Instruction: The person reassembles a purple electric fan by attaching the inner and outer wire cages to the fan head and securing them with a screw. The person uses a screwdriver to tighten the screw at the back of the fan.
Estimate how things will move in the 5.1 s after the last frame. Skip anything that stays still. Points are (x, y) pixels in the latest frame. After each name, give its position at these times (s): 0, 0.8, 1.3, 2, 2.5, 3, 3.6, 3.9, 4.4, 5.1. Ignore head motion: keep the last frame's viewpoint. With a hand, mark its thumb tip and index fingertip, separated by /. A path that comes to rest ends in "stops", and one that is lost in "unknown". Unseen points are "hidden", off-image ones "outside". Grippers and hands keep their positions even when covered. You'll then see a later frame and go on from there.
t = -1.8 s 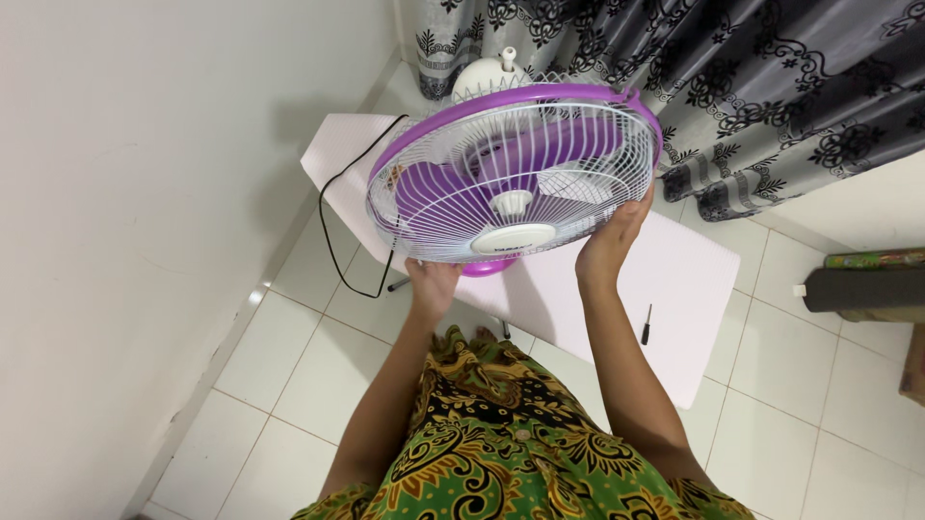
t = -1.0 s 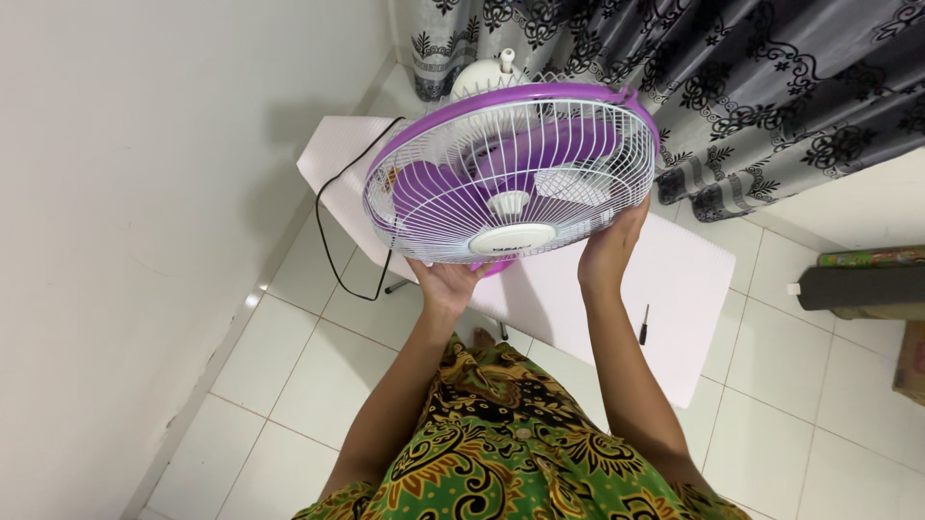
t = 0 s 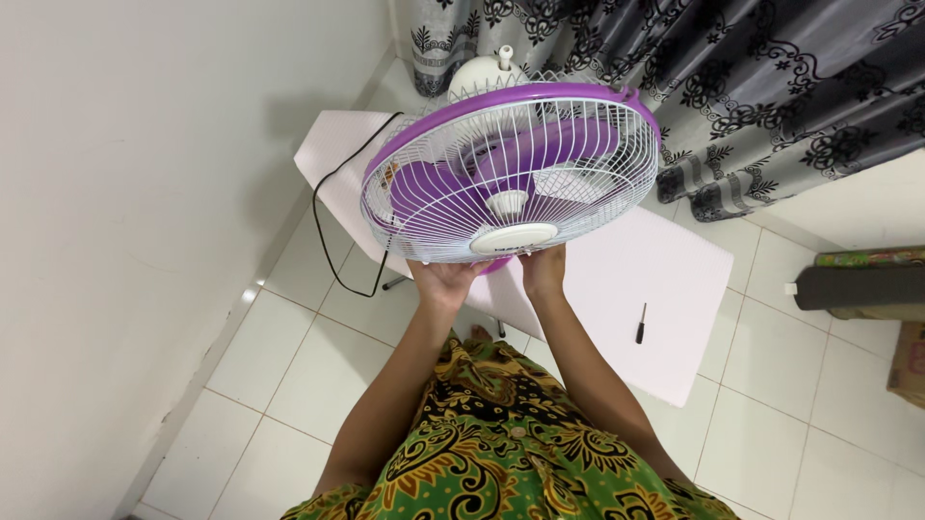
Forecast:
left hand: (407, 240)/(452, 221) (399, 233)/(438, 224) (407, 228)/(449, 224) (410, 231)/(450, 231) (401, 225)/(456, 224) (402, 227)/(455, 229) (402, 229)/(459, 223) (401, 227)/(455, 223) (406, 226)/(458, 218) (392, 198)/(400, 188)
right hand: (553, 228)/(540, 221) (562, 227)/(536, 224) (572, 227)/(540, 222) (561, 246)/(580, 231) (583, 244)/(576, 246) (660, 181)/(686, 124) (513, 120)/(521, 97) (515, 125)/(521, 95) (403, 159)/(401, 119) (434, 155)/(430, 136)

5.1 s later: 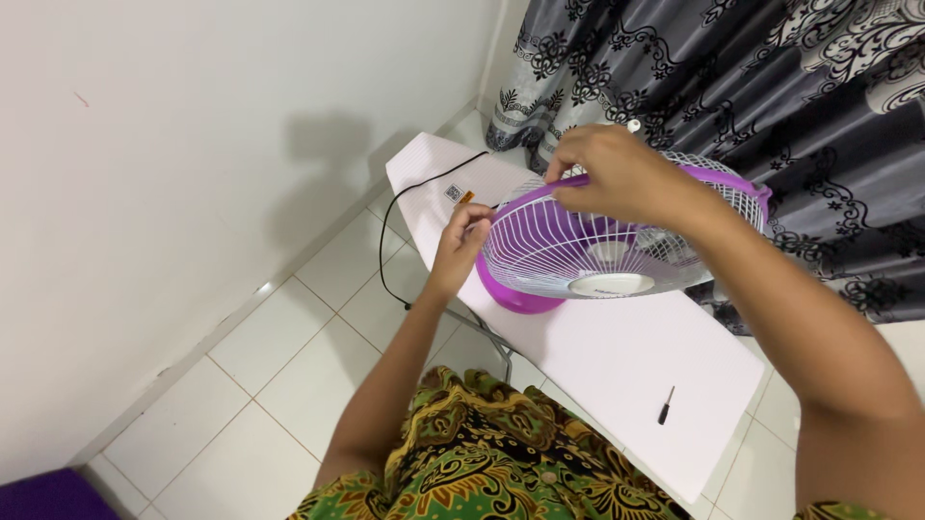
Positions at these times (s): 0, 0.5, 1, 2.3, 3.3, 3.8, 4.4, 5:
purple and white electric fan: (610, 231) (617, 229) (622, 224) (653, 237) (662, 235) (664, 236) (670, 234) (674, 233)
left hand: (485, 225)/(492, 219) (503, 241)/(497, 233) (512, 244)/(502, 239) (576, 299)/(563, 290) (583, 290)/(567, 279) (582, 290)/(570, 284) (590, 292)/(578, 281) (582, 286)/(569, 278)
right hand: (560, 198)/(559, 182) (569, 208)/(564, 191) (572, 273)/(560, 223) (570, 309)/(616, 278) (577, 298)/(612, 284) (589, 293)/(616, 285) (598, 291)/(622, 288) (600, 287)/(619, 287)

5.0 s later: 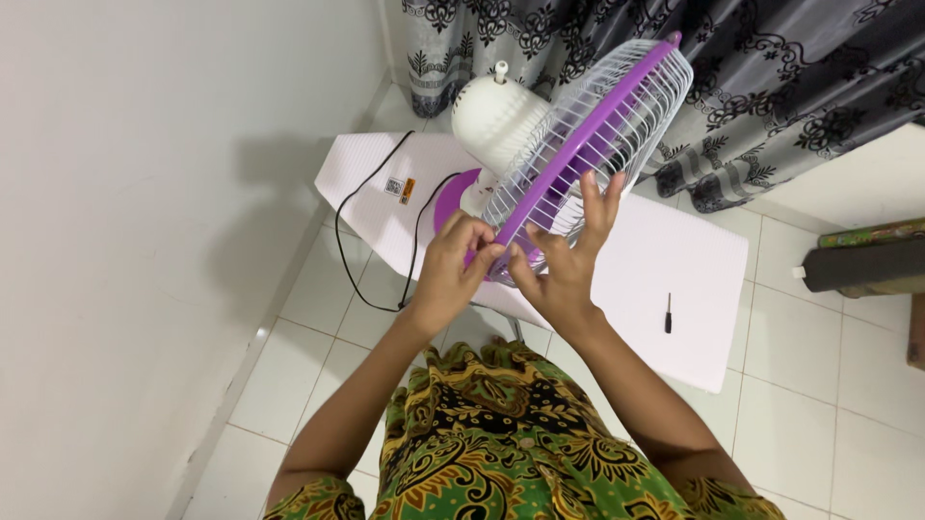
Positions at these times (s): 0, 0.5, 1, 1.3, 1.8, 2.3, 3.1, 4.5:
purple and white electric fan: (572, 162) (573, 168) (559, 185) (544, 190) (529, 195) (504, 202) (478, 214) (484, 207)
left hand: (502, 247)/(487, 244) (485, 242)/(467, 229) (424, 265)/(452, 245) (401, 240)/(441, 228) (374, 228)/(380, 194) (494, 219)/(454, 145) (548, 214)/(527, 125) (607, 278)/(606, 278)
right hand: (516, 244)/(534, 238) (547, 251)/(563, 237) (679, 177)/(651, 148) (672, 203)/(648, 174) (680, 196)/(659, 164) (610, 177)/(621, 108) (573, 186)/(599, 117) (651, 294)/(653, 294)

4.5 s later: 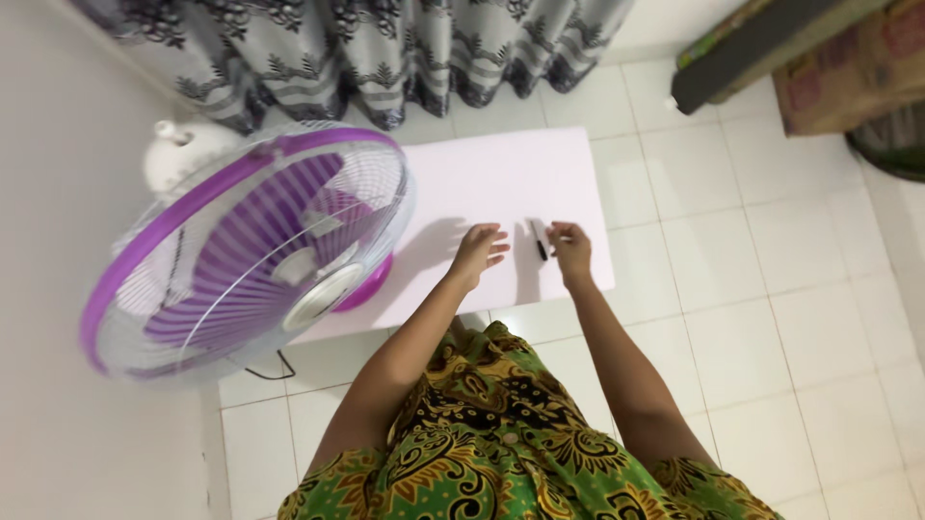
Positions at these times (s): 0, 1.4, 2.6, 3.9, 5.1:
purple and white electric fan: (260, 248) (260, 248) (258, 272) stops
small black-handled screwdriver: (539, 243) (457, 165) (349, 162) (357, 159) (379, 152)
left hand: (497, 229)/(499, 228) (139, 298)/(75, 268) (248, 196)/(198, 132) (253, 192)/(204, 130) (250, 195)/(195, 151)
right hand: (548, 229)/(551, 227) (470, 168)/(463, 160) (384, 151)/(373, 141) (388, 151)/(375, 144) (404, 153)/(413, 134)

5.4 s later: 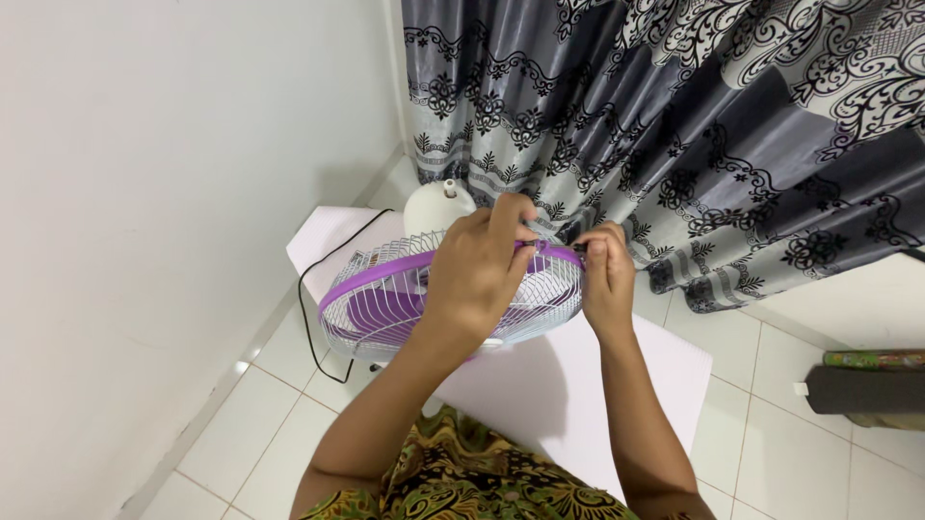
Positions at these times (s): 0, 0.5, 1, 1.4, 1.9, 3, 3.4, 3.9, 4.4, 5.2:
left hand: (533, 250)/(528, 216) (530, 254)/(525, 223) (534, 260)/(531, 215) (530, 432)/(553, 430) (417, 328)/(451, 315) (409, 330)/(456, 314) (412, 330)/(455, 315) (344, 347)/(340, 344) (510, 263)/(517, 221) (516, 253)/(506, 224)
right hand: (594, 237)/(579, 243) (586, 245)/(580, 248) (580, 249)/(578, 256) (579, 246)/(580, 253) (577, 241)/(575, 240) (582, 224)/(578, 231) (574, 249)/(582, 244) (581, 252)/(587, 240) (576, 267)/(583, 257) (572, 267)/(584, 254)

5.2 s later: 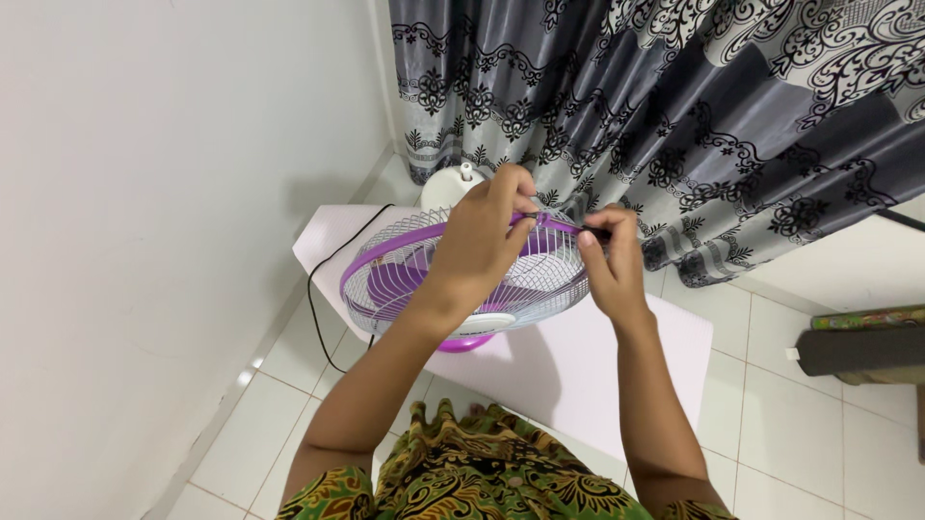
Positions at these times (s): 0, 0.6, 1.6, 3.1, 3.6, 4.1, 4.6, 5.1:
left hand: (533, 219)/(524, 190) (536, 219)/(524, 197) (543, 222)/(533, 199) (539, 215)/(527, 193) (534, 224)/(527, 187) (522, 278)/(520, 208) stops
right hand: (585, 232)/(594, 219) (594, 213)/(588, 215) (586, 233)/(596, 224) (583, 224)/(580, 220) (589, 233)/(593, 204) stops

